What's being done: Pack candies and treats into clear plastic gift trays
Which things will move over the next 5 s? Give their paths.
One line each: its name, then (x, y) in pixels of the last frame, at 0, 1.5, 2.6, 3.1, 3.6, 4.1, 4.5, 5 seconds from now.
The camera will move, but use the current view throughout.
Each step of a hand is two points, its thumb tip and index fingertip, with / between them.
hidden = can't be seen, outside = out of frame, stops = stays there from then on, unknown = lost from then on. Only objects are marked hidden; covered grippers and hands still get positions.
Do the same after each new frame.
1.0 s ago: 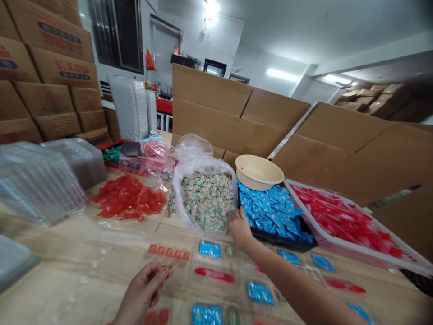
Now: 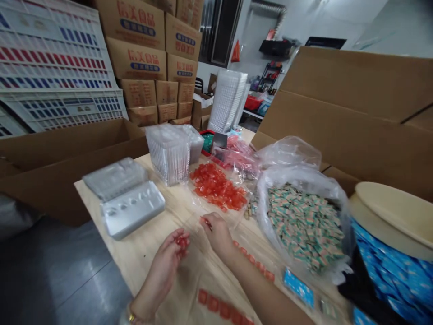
small bunch of red wrapped candies: (182, 241) (192, 234) (189, 237) (195, 235) stops
small bunch of red wrapped candies: hidden hidden hidden hidden (207, 196) (219, 208) (205, 245) (176, 277)
left hand: (185, 240)/(183, 230) (190, 237)/(194, 247) (184, 236)/(188, 239) (190, 209)/(187, 219) (204, 194)/(206, 187) (219, 208)/(217, 210) (207, 244)/(201, 240) (180, 275)/(177, 275)
right hand: (205, 223)/(200, 223) (193, 235)/(189, 232) (190, 240)/(188, 236) (204, 228)/(202, 216) (212, 199)/(212, 199) (224, 211)/(225, 214) (210, 244)/(207, 248) (180, 277)/(180, 273)

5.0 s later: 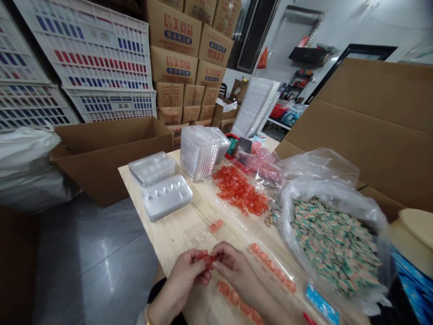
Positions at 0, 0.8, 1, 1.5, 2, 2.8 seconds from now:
small bunch of red wrapped candies: (208, 260) (204, 239) (205, 239) (208, 241) hidden hidden
left hand: (213, 259)/(207, 260) (204, 232)/(204, 241) (195, 241)/(197, 232) (202, 247)/(205, 234) (225, 218)/(226, 217) (185, 251)/(181, 242)
right hand: (214, 260)/(213, 257) (206, 239)/(203, 235) (206, 239)/(202, 240) (231, 212)/(227, 207) (232, 223)/(226, 219) (199, 253)/(193, 255)

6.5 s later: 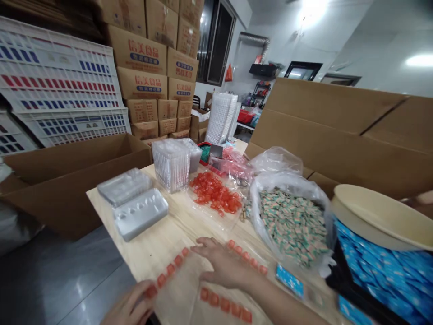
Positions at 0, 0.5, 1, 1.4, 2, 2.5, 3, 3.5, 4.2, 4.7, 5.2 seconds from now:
clear plastic insert tray for red candies: (176, 275) (201, 265) (315, 303) (319, 314) (325, 324) stops
clear plastic insert tray for red candies: (246, 260) (246, 260) (246, 260) (246, 260) (246, 257) (249, 244) outside outside outside outside outside
clear plastic insert tray for red candies: (225, 305) (225, 305) (225, 305) (225, 305) (225, 305) (225, 305) (225, 305) (225, 305) (225, 305) (225, 305) outside
small bunch of red wrapped candies: (182, 256) (212, 252) (270, 287) (317, 316) (324, 324) stops
small bunch of red wrapped candies: (166, 274) (192, 257) (255, 284) (301, 304) (305, 308) (308, 312) stops
right hand: (202, 280)/(192, 249) (228, 259)/(224, 244) (352, 322)/(342, 318) (345, 322)/(339, 313) (286, 297)/(278, 286) (270, 278)/(260, 260) outside outside outside outside outside

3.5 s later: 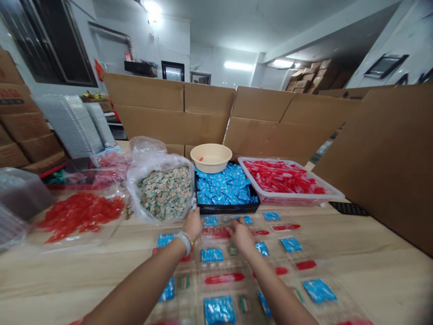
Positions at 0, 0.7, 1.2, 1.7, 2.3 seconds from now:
clear plastic insert tray for red candies: outside outside outside outside (156, 316)
clear gift tray with blue packet and red utensil: (169, 301) (169, 301) (169, 301) (169, 301) (160, 312)
left hand: (205, 222)/(204, 215) (202, 233)/(206, 220) outside outside (131, 311)/(135, 292)
right hand: (230, 228)/(230, 220) (227, 227)/(224, 228) outside outside (189, 300)/(181, 297)

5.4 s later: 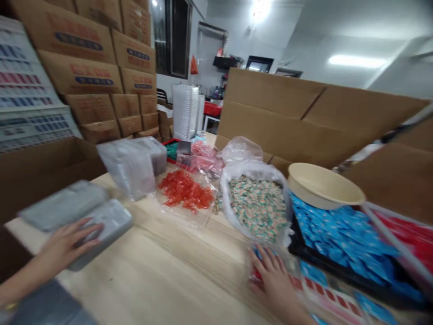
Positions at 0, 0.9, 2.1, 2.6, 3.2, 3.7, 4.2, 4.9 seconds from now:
empty clear plastic insert tray: hidden (104, 229) (173, 261) (173, 261) (165, 267) (167, 266) (167, 273) (183, 292)
empty clear plastic insert tray: hidden hidden hidden (230, 283) (230, 283) (230, 283) (230, 283) (231, 304)
left hand: (101, 242)/(104, 228) (99, 240)/(103, 239) unknown
right hand: (254, 280)/(250, 253) (113, 230)/(111, 232) unknown

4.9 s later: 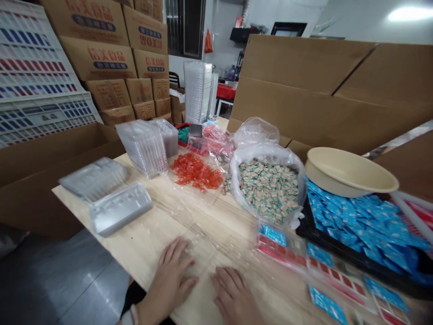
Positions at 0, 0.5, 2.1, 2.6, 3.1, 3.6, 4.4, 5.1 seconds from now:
empty clear plastic insert tray: (191, 253) (190, 252) (188, 242) (170, 237) (169, 235) stops
empty clear plastic insert tray: (233, 269) (233, 273) hidden (230, 228) (220, 222) stops
small bunch of red wrapped candies: hidden hidden hidden hidden (197, 184) (195, 205) (148, 216) (154, 214)
left hand: (193, 281)/(195, 265) (196, 283)/(195, 268) (195, 282)/(206, 255) (177, 263)/(181, 232) (193, 182)/(196, 181) (197, 199)/(198, 200) (155, 213)/(156, 214) (161, 212)/(162, 211)
right hand: (213, 294)/(211, 277) (206, 298)/(204, 274) unknown

